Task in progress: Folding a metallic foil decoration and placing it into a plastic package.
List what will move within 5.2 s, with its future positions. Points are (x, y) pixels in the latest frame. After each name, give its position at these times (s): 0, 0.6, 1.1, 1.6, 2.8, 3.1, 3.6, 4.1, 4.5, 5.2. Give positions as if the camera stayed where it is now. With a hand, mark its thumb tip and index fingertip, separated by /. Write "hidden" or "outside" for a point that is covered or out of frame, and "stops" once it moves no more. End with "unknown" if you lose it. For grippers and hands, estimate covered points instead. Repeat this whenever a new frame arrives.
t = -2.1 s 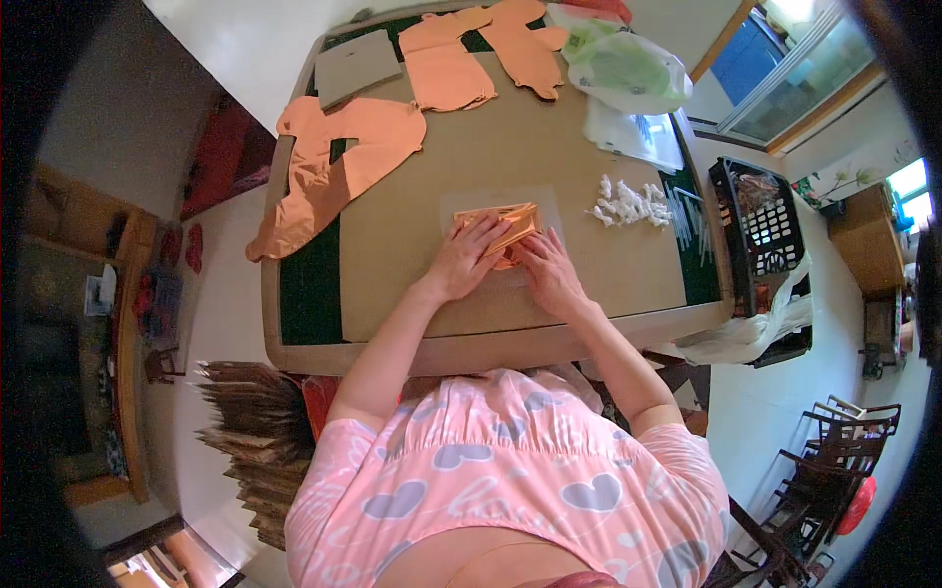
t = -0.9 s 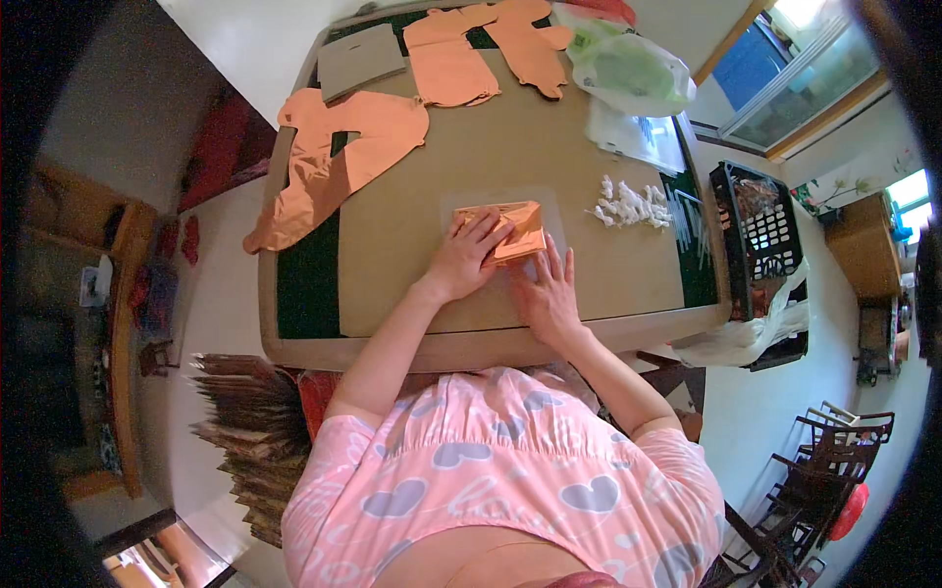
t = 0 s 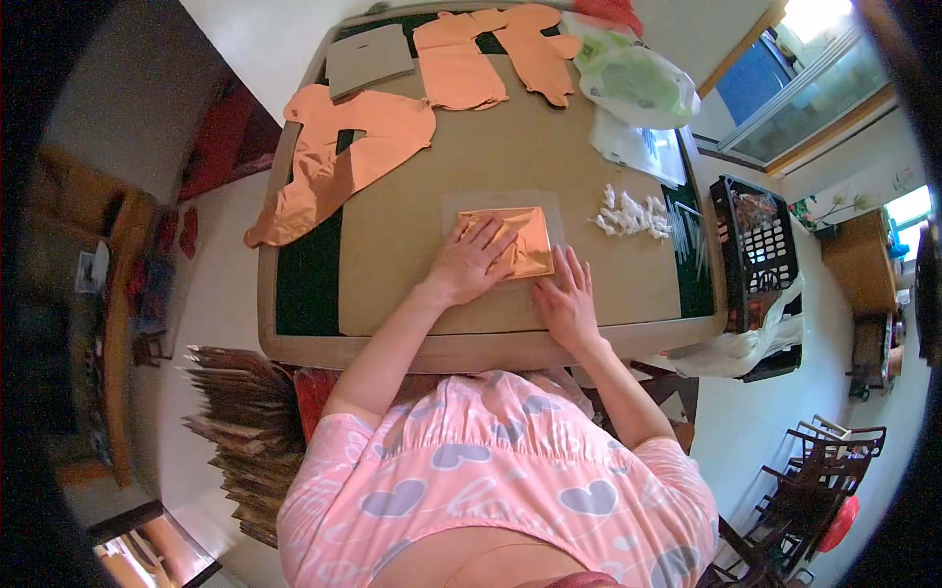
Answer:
folded rose-gold foil balloon: (506, 243) (506, 244) (513, 244) (505, 249) (508, 244) (509, 243) (547, 262) (572, 262) (519, 258) (514, 252)
gray backing card: (503, 240) (503, 240) (503, 240) (503, 240) (506, 242) (505, 241) (540, 260) (568, 261) (516, 261) (511, 255)
clear plastic package with printed warning: hidden hidden hidden (617, 131) (474, 156) (469, 158) (469, 158) (475, 168) (484, 176) (489, 196)
left hand: (509, 272)/(511, 230) (510, 263)/(506, 222) (512, 249)/(509, 218) (517, 264)/(521, 229) (537, 273)/(516, 219) (534, 272)/(515, 212) (463, 219)/(462, 200) (490, 208)/(487, 202) (498, 200)/(494, 194) (502, 232)/(501, 229)
right hand: (545, 292)/(542, 281) (515, 242)/(518, 214) (521, 246)/(524, 214) (620, 147)/(627, 145) (557, 183)/(564, 181) (544, 236)/(560, 226) (583, 268)/(593, 249) (608, 271)/(617, 257) (554, 264)/(579, 233) (549, 265)/(577, 222)

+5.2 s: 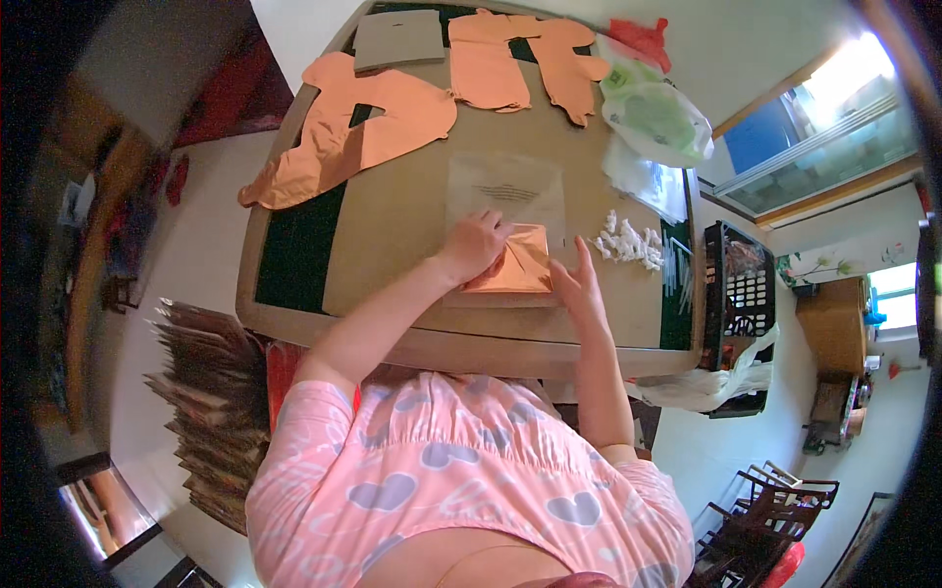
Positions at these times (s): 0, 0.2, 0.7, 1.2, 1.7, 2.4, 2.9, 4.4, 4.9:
folded rose-gold foil balloon: (509, 259) (509, 260) (511, 224) (524, 202) (515, 216) (502, 228) (506, 230) (516, 238) (516, 238)
gray backing card: (509, 262) (509, 263) (509, 222) (521, 200) (513, 214) (503, 225) (507, 226) stops
clear plastic package with printed warning: (506, 200) (506, 200) (509, 194) (522, 189) (514, 206) (499, 224) (505, 226) stops
thin clear plastic straw: hidden hidden hidden hidden hidden hidden hidden (679, 275) (581, 286)
left hand: (503, 238)/(502, 234) (504, 238)/(503, 233) (434, 190)/(448, 186) (492, 231)/(510, 222) (492, 243)/(500, 232) (454, 271)/(454, 256) (470, 270)/(470, 248) (459, 274)/(452, 241) (463, 262)/(457, 248)
right hand: (542, 278)/(576, 241) (549, 310)/(570, 255) (530, 272)/(518, 242) (530, 250)/(523, 216) (523, 258)/(519, 248) (510, 275)/(507, 261) (487, 223)/(477, 201) (661, 285)/(664, 290) (593, 304)/(595, 306)

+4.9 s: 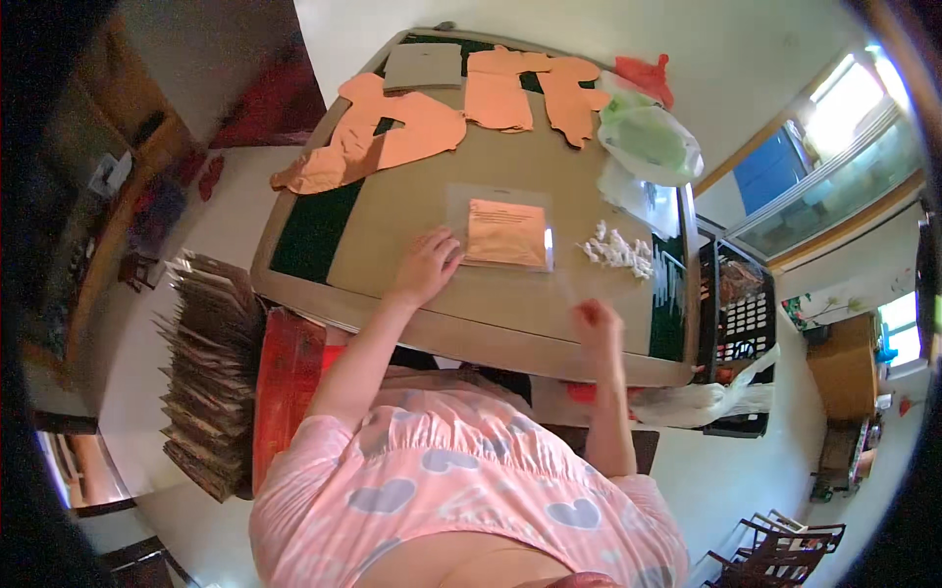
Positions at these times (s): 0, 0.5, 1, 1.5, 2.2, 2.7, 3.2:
thin clear plastic straw: (570, 290) (466, 253) (466, 244) hidden hidden hidden hidden
thin adhesive liner strip: hidden hidden hidden hidden (547, 275) (441, 237) (200, 173)
left hand: (459, 259)/(454, 245) (462, 255)/(456, 250) (462, 254)/(460, 242) (469, 260)/(463, 249) (533, 286)/(531, 284) (385, 218)/(391, 228) (222, 193)/(209, 193)
right hand: (581, 308)/(583, 310) (468, 271)/(476, 271) (474, 284)/(473, 269) (566, 263)/(573, 265) (550, 274)/(551, 278) stops

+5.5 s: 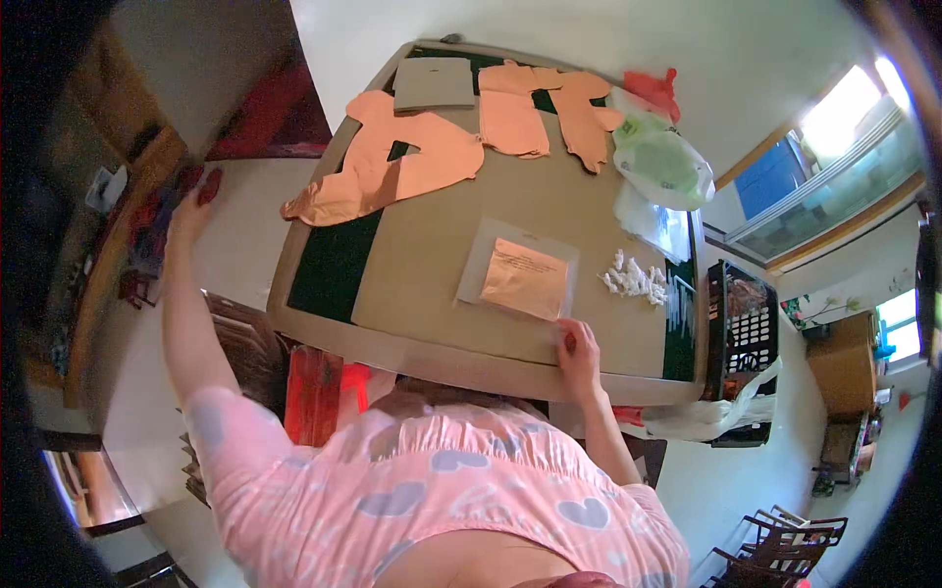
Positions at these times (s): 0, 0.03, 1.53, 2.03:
folded rose-gold foil balloon: (524, 279) (523, 282) (535, 307) (536, 305)
gray backing card: (520, 273) (519, 276) (530, 299) (532, 297)
clear plastic package with printed warning: (520, 272) (519, 274) (530, 298) (532, 296)
left hand: (203, 199)/(192, 196) (201, 199)/(192, 196) (475, 327)/(475, 320) (477, 326)/(479, 318)
right hand: (563, 343)/(561, 325) (563, 344)/(561, 326) (585, 338)/(579, 335) (521, 358)/(515, 330)

